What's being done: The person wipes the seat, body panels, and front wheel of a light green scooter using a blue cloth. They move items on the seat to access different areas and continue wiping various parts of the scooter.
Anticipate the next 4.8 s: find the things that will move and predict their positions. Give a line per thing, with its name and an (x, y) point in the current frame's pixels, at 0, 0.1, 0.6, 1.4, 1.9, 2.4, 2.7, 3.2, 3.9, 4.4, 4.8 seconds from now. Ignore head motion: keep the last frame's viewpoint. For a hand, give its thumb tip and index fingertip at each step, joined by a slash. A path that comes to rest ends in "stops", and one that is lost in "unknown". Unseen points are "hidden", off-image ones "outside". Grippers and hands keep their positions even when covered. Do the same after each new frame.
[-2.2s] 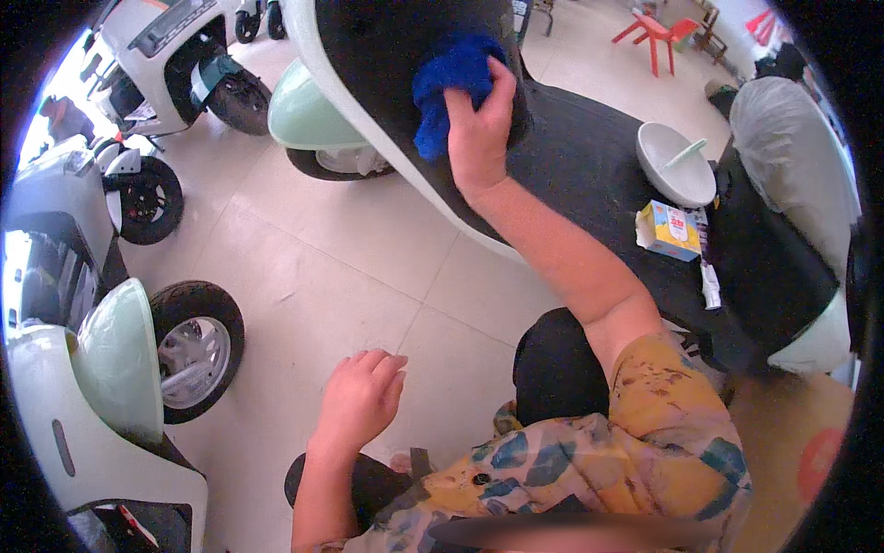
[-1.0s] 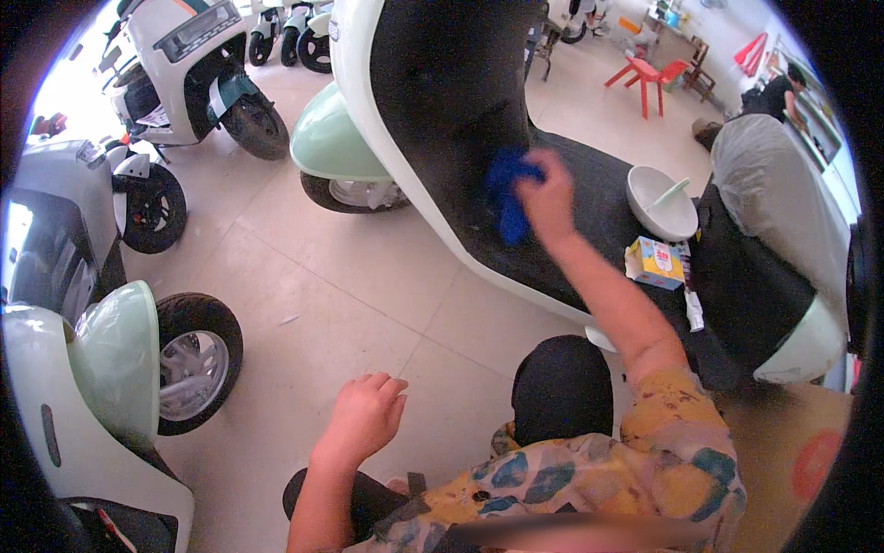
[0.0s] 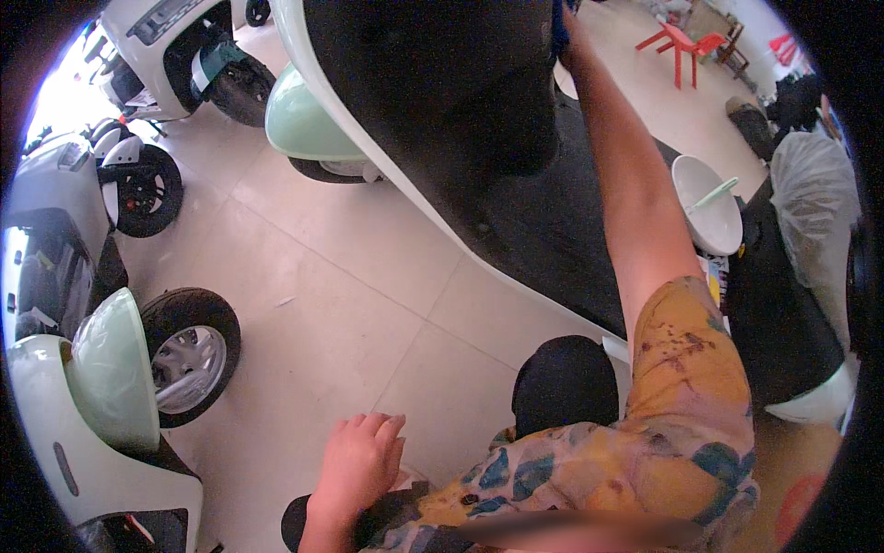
blue cloth: (559, 28) (509, 69) (469, 35) (482, 220) (507, 241) (622, 340) (696, 392) (700, 390) (677, 393) (668, 396) (690, 398)
yellow and blue soap box: (714, 281) (714, 281) (714, 281) (714, 281) (714, 281) (714, 281) (681, 282) (572, 199) (529, 180) stops
white bowl with green toothbrush: (706, 205) (706, 205) (706, 205) (706, 205) (706, 205) (706, 205) (706, 205) (706, 205) (674, 204) (602, 145) (592, 143)
left hand: (385, 448)/(386, 426) (387, 450)/(388, 427) (386, 440)/(387, 419) (355, 438)/(360, 417) (390, 373)/(394, 367) (527, 332)/(542, 329) (643, 293)/(663, 252) (548, 205)/(556, 166) (642, 202)/(640, 192) (577, 153)/(570, 153) (679, 317)/(703, 324)
right hand: (532, 17)/(513, 17) (515, 60)/(513, 55) (452, 75)/(472, 38) (485, 262)/(480, 248) (511, 281)/(477, 262) (618, 391)/(620, 382) (703, 410)/(723, 394) (711, 414)/(728, 391) (691, 414)/(705, 387) (684, 412)/(698, 385) (705, 420)/(720, 393)

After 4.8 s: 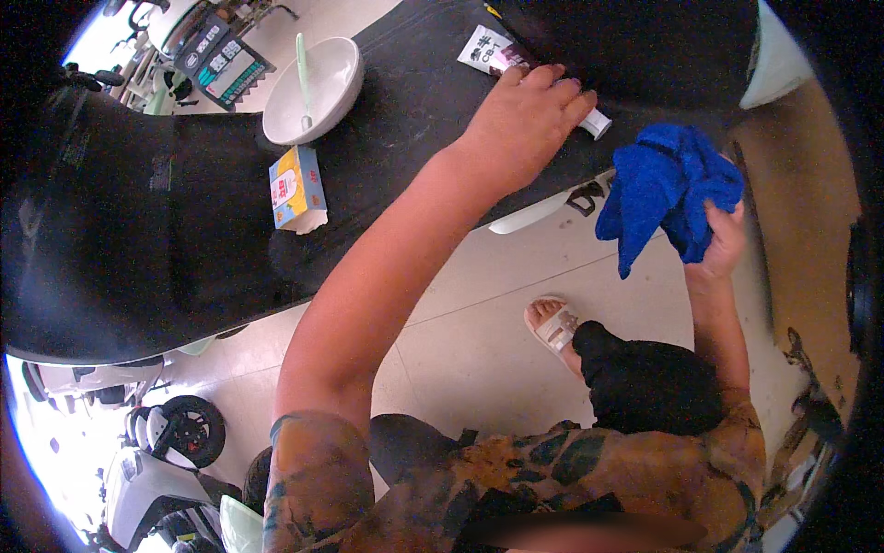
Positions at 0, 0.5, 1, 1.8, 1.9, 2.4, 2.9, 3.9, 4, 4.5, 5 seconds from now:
blue cloth: (666, 187) (659, 191) (537, 121) (506, 74) (514, 83) (421, 48) (530, 113) (579, 126) (537, 149) (491, 221) (298, 268)
pink and white toothpaste tube: (525, 75) (420, 132) (371, 167) stops
left hand: (551, 119)/(588, 95) (434, 154)/(449, 134) (363, 250)/(354, 225) (375, 259)/(362, 231) (376, 259)/(362, 231) (373, 256)/(359, 231) (367, 251)/(359, 226) (375, 251)/(365, 224) (383, 251)/(368, 224) (362, 325)/(351, 305) (288, 298)/(263, 274)
right hand: (705, 202)/(704, 147) (696, 200)/(694, 148) (522, 163)/(496, 113) (477, 106)/(482, 74) (484, 119)/(482, 79) (414, 98)/(407, 75) (503, 181)/(488, 142) (578, 173)/(549, 150) (553, 216)/(517, 203) (518, 267)/(474, 255) (468, 298)/(433, 267)

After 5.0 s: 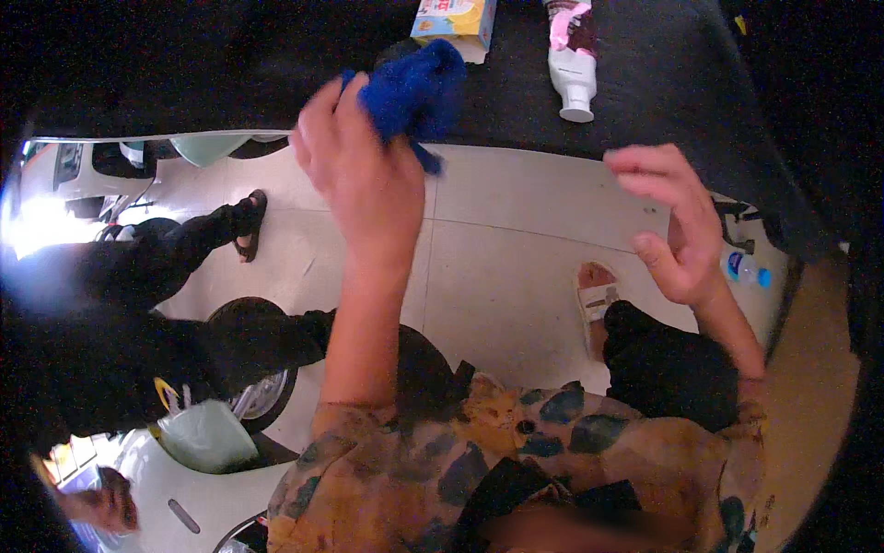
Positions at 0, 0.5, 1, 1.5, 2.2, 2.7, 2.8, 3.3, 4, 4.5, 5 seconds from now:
blue cloth: (412, 94) (552, 215) (726, 161) (665, 2) outside (639, 153) (634, 152) (653, 104) (739, 119) (606, 167) (733, 199)
left hand: (371, 126)/(362, 78) (524, 234)/(526, 202) (497, 144)/(504, 115) (464, 79)/(463, 66) (450, 72)/(452, 66) (429, 74)/(435, 69) (420, 77)/(429, 70) (414, 117)/(414, 77) (445, 126)/(435, 64) (447, 110)/(447, 61) (456, 110)/(445, 60)
right hand: (632, 238)/(623, 184) (662, 246)/(656, 226) (716, 182)/(751, 108) outside outside (684, 198)/(657, 163) (676, 188)/(653, 160) (684, 104)/(657, 69) (756, 116)/(748, 88) (620, 203)/(594, 188) (742, 223)/(747, 197)

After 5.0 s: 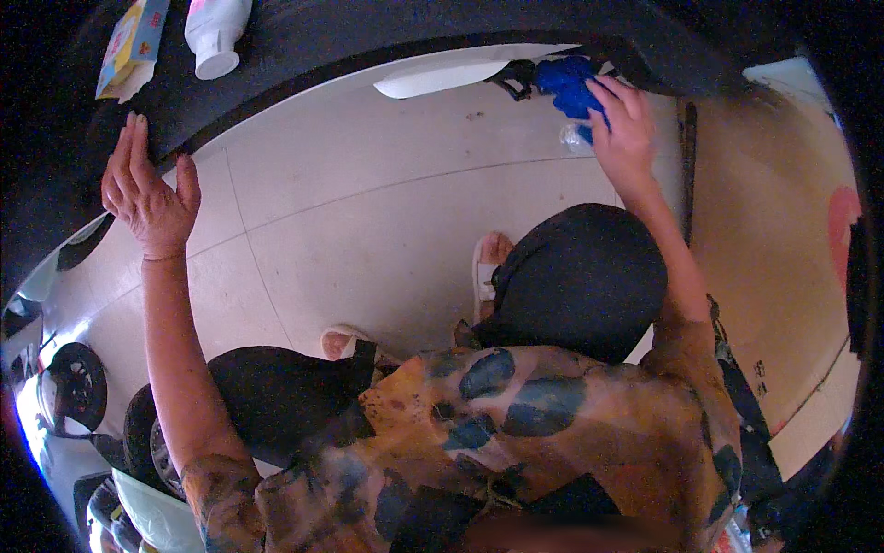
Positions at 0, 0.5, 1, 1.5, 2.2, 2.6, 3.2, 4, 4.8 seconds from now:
blue cloth: (569, 88) (392, 89) (542, 78) (558, 90) (484, 50) (553, 68) (556, 70) (525, 82) (514, 109)
left hand: (182, 146)/(144, 112) (179, 138)/(143, 108) (177, 137)/(141, 109) (166, 147)/(128, 126) (164, 149)/(123, 127) (160, 149)/(117, 128) (161, 149)/(119, 125) (158, 151)/(124, 127) (166, 144)/(128, 121)
right hand: (589, 112)/(587, 80) (413, 112)/(388, 90) (556, 107)/(565, 85) (583, 83)/(594, 79) (468, 79)/(486, 60) (588, 44)/(602, 51) (542, 47)/(566, 49) (514, 111)/(521, 88) (541, 85)/(527, 81)

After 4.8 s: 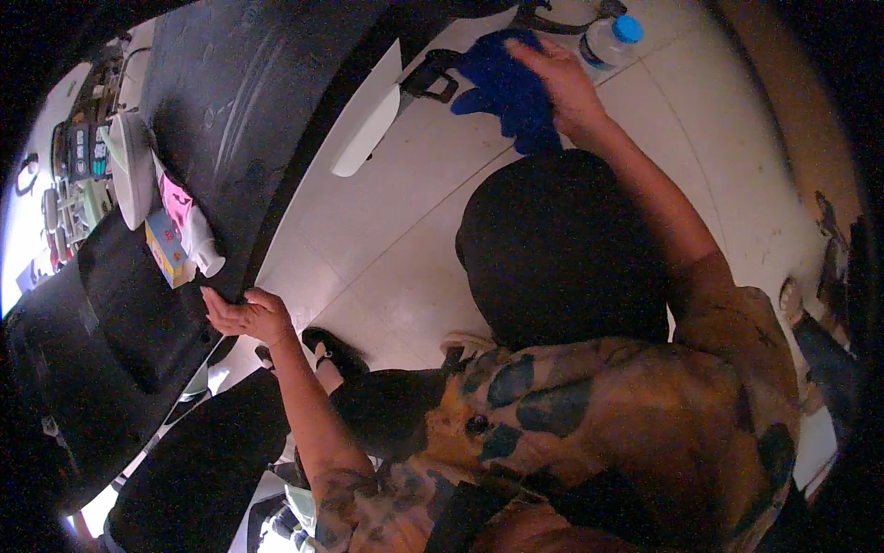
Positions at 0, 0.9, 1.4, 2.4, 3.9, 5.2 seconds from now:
blue cloth: (506, 90) (461, 127) (506, 82) (475, 117) (409, 229) (549, 112)
left hand: (244, 287)/(207, 287) (243, 287)/(206, 288) (244, 288)/(205, 291) (243, 289)/(205, 292) (397, 224)/(392, 202) (542, 112)/(536, 75)
right hand: (510, 50)/(502, 49) (453, 76)/(430, 89) (521, 46)/(479, 60) (481, 83)/(451, 93) (600, 96)/(628, 73) (559, 113)/(537, 100)

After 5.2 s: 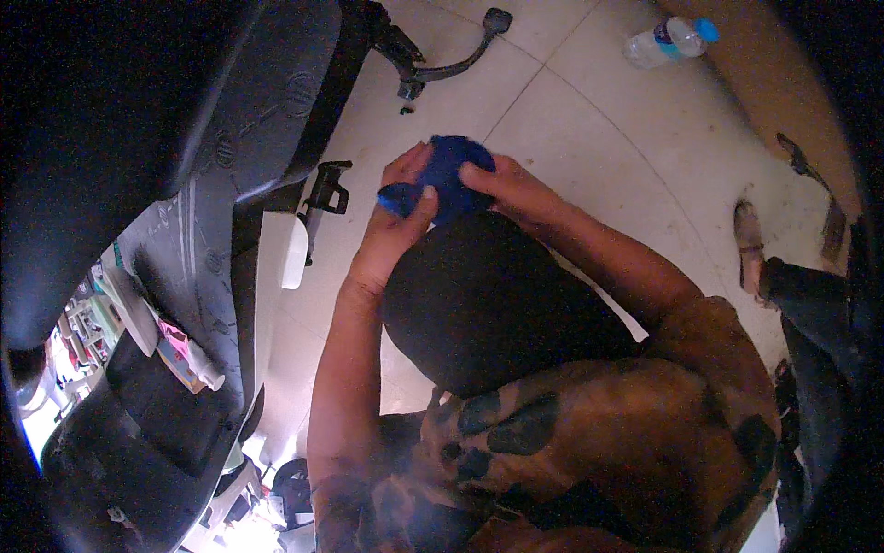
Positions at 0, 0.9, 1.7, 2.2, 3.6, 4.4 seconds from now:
blue cloth: (445, 177) (500, 28) (410, 136) (404, 112) (429, 68) (411, 35)
left hand: (429, 188)/(419, 148) (242, 252)/(221, 222) (245, 252)/(213, 213) (246, 245)/(212, 207) (247, 249)/(220, 210) (242, 252)/(211, 217)
right hand: (454, 174)/(441, 159) (509, 24)/(510, 8) (409, 123)/(426, 92) (406, 121)/(413, 89) (380, 97)/(361, 87) (402, 12)/(394, 9)

